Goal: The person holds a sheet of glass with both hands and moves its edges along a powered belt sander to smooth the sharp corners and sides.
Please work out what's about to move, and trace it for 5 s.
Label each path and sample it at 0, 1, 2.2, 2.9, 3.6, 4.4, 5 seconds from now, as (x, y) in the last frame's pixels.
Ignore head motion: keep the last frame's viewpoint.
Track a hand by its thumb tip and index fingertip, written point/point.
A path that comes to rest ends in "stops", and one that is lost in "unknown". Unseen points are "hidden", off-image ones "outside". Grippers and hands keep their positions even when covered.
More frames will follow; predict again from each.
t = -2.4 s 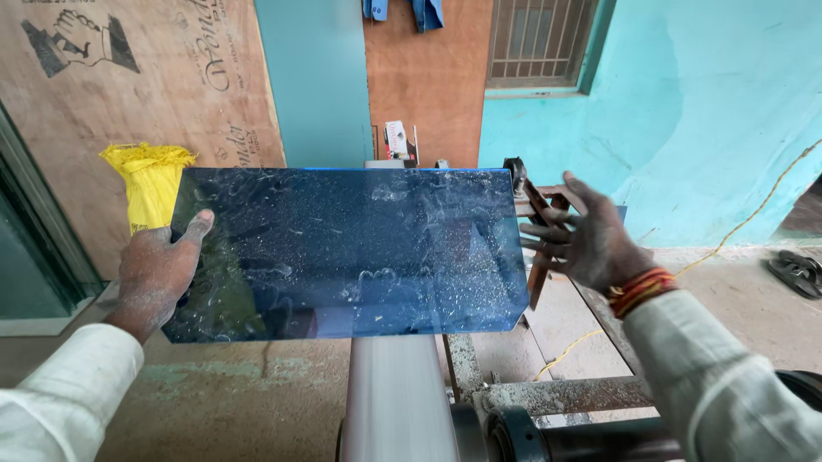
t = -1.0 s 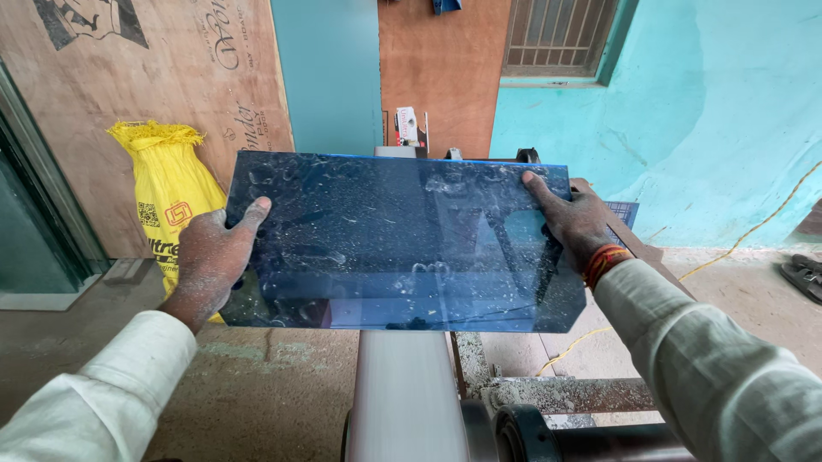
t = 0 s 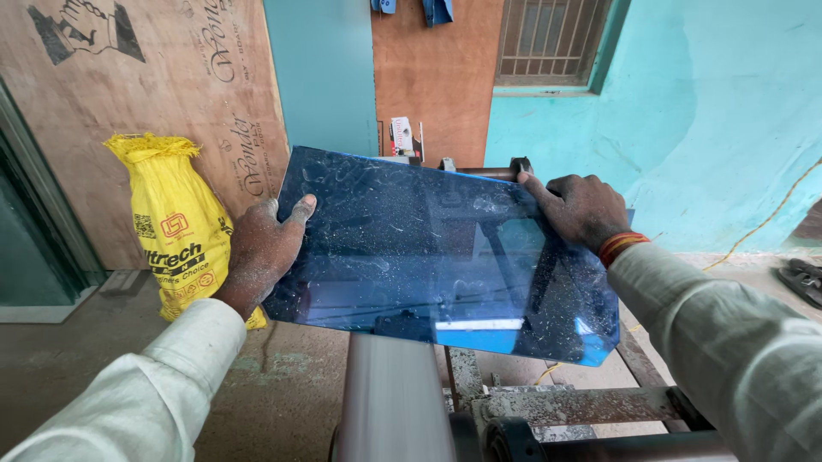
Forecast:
blue tinted glass sheet: (441, 253) (484, 255) (511, 250) (531, 260) (518, 232) (347, 227) (260, 249)
left hand: (311, 200)/(271, 206) (341, 223)/(328, 252) (362, 228)/(334, 249) (377, 232)/(351, 254) (361, 211)/(359, 232) (152, 216)/(175, 241) (35, 231)/(68, 280)
right hand: (523, 181)/(550, 210) (556, 167)/(578, 196) (585, 149)/(610, 184) (604, 163)/(631, 199) (625, 131)/(649, 172) (482, 110)/(512, 151) (368, 114)/(412, 159)

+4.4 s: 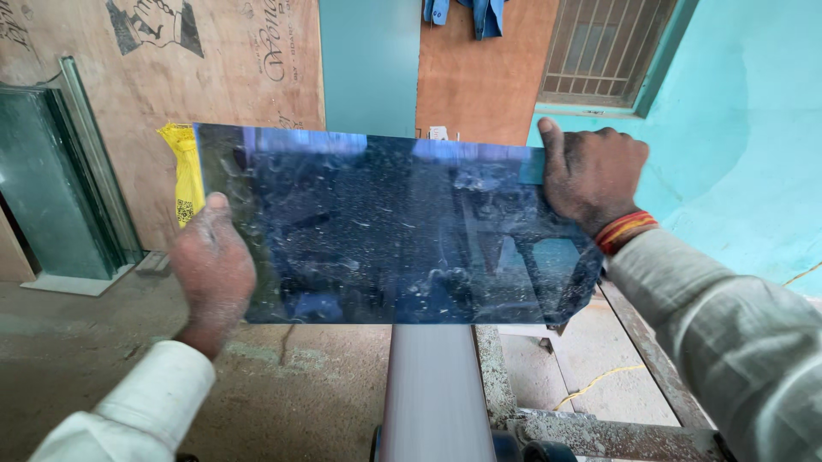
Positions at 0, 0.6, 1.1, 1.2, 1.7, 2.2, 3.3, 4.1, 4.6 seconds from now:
blue tinted glass sheet: (398, 228) (314, 242) (321, 285) (351, 290) (488, 294) (565, 276) (497, 168) (455, 226) (446, 243)
left hand: (219, 201)/(234, 226) (114, 206)/(135, 253) (158, 249)/(155, 282) (206, 256)/(200, 274) (342, 254)/(325, 264) (405, 236)/(381, 256) (330, 225)/(362, 221) (348, 254)/(354, 273) (341, 262)/(354, 285)
right hand: (544, 124)/(569, 167) (432, 119)/(469, 167) (406, 170)/(440, 210) (424, 183)/(455, 214) (548, 201)/(581, 233) (635, 182)/(668, 222) (607, 165)/(581, 176) (510, 206)/(511, 232) (498, 219)/(501, 245)

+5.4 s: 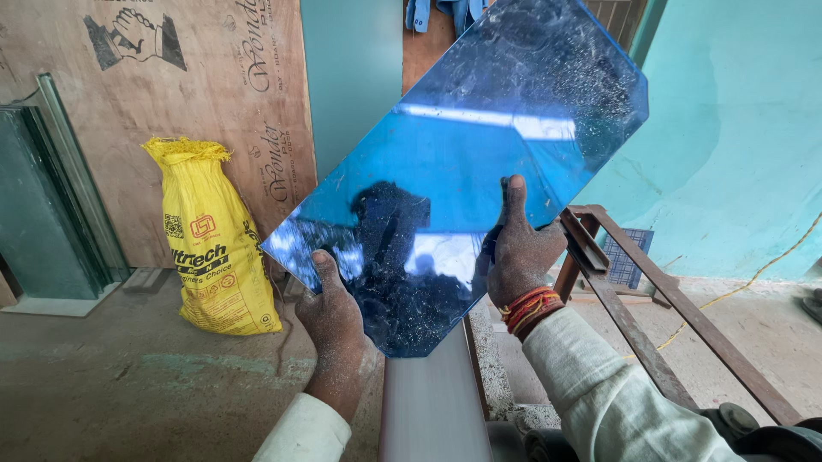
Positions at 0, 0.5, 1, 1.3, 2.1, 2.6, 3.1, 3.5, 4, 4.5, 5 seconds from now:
blue tinted glass sheet: (456, 177) (459, 163) (430, 257) (449, 225) (407, 172) (368, 170) (387, 162) (393, 189) (383, 194) stops
left hand: (322, 251)/(339, 263) (313, 248)/(331, 255) (328, 278)/(339, 298) (315, 267)/(239, 250) (319, 211)/(317, 230) (295, 217)/(290, 241) (314, 209)/(318, 226) (323, 226)/(327, 246) (315, 228)/(313, 266) stops
right hand: (516, 179)/(522, 198) (518, 178)/(522, 206) (496, 231)/(505, 273) (524, 196)/(535, 241) (510, 219)/(485, 226) (497, 288)/(490, 291) (521, 179)/(514, 206) (458, 209)/(463, 244) (449, 215)/(453, 262) (447, 216)/(446, 263) (451, 216)/(446, 265)

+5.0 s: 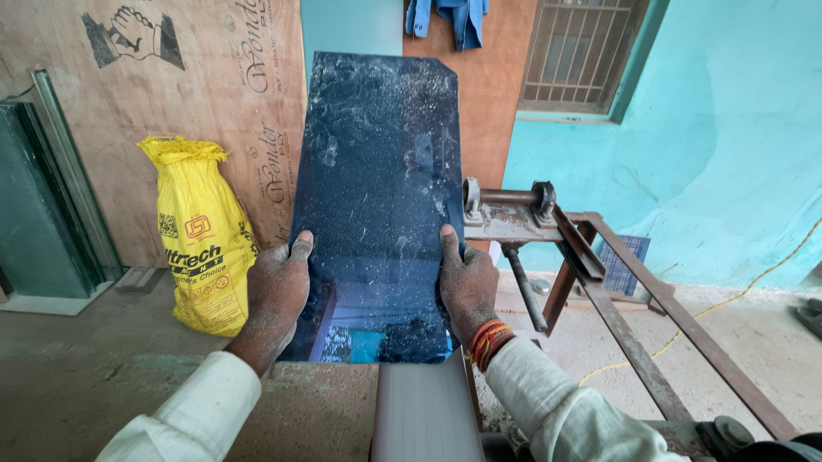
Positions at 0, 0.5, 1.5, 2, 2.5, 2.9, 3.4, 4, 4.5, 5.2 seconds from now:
blue tinted glass sheet: (379, 205) (386, 206) (428, 202) (454, 201) (458, 196) (458, 193) (472, 191) (469, 162) (427, 156) (389, 195)
left hand: (307, 236)/(305, 274) (315, 236)/(314, 271) (356, 240)/(360, 272) (381, 240)/(385, 256) (384, 242)/(389, 251) (386, 242)/(394, 260) (401, 242)/(409, 264) (388, 236)/(403, 251) (344, 242)/(359, 245) (304, 243)/(319, 257)
right hand: (445, 226)/(440, 275) (453, 231)/(448, 278) (495, 230)/(489, 276) (521, 228)/(523, 278) (527, 225)/(531, 278) (529, 221)/(537, 276) (545, 225)/(549, 275) (544, 217)/(547, 262) (505, 217)/(506, 260) (459, 227)/(458, 277)

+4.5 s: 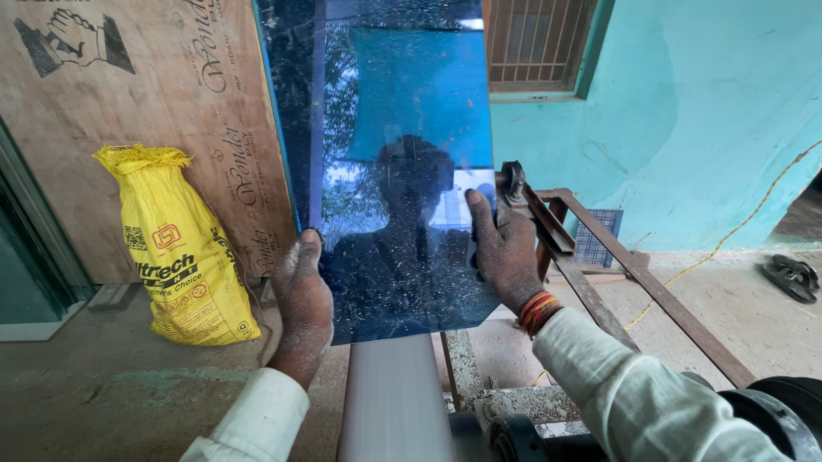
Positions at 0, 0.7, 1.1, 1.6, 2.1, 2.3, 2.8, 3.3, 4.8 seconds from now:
blue tinted glass sheet: (388, 139) (352, 182) (387, 213) (434, 221) (454, 207) (441, 211) (364, 219) (353, 157) (382, 189)
left hand: (309, 234)/(328, 236) (268, 239)/(287, 252) (310, 250)/(322, 256) (361, 247)/(363, 260) (375, 243)/(385, 272) (364, 245)/(375, 274) (282, 260)/(284, 274) (268, 243)/(280, 265) (297, 253)/(310, 251)
right hand: (472, 196)/(478, 240) (428, 210)/(432, 261) (454, 225)/(451, 268) (498, 226)/(502, 275) (516, 219)/(527, 269) (505, 220)/(517, 271) (431, 228)/(435, 269) (434, 215)/(439, 258) (465, 219)/(464, 266)

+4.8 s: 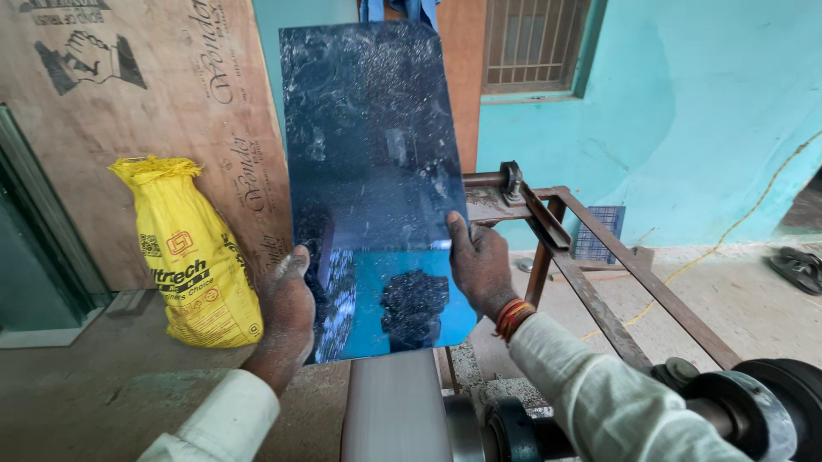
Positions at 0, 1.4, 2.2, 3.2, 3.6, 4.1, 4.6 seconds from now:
blue tinted glass sheet: (376, 190) (425, 212) (351, 205) (392, 247) (381, 180) (374, 205) (349, 203)
left hand: (299, 251)/(311, 250) (346, 247)/(353, 276) (247, 195)/(243, 233) (319, 198)/(298, 227) (206, 241)/(216, 235) (260, 273)/(272, 265) (219, 282)/(248, 273)
right hand: (453, 215)/(454, 260) (496, 233)/(494, 280) (414, 166)/(404, 182) (466, 210)/(469, 249) (493, 163)/(480, 185) (479, 197)/(490, 198) (460, 204)/(467, 218)

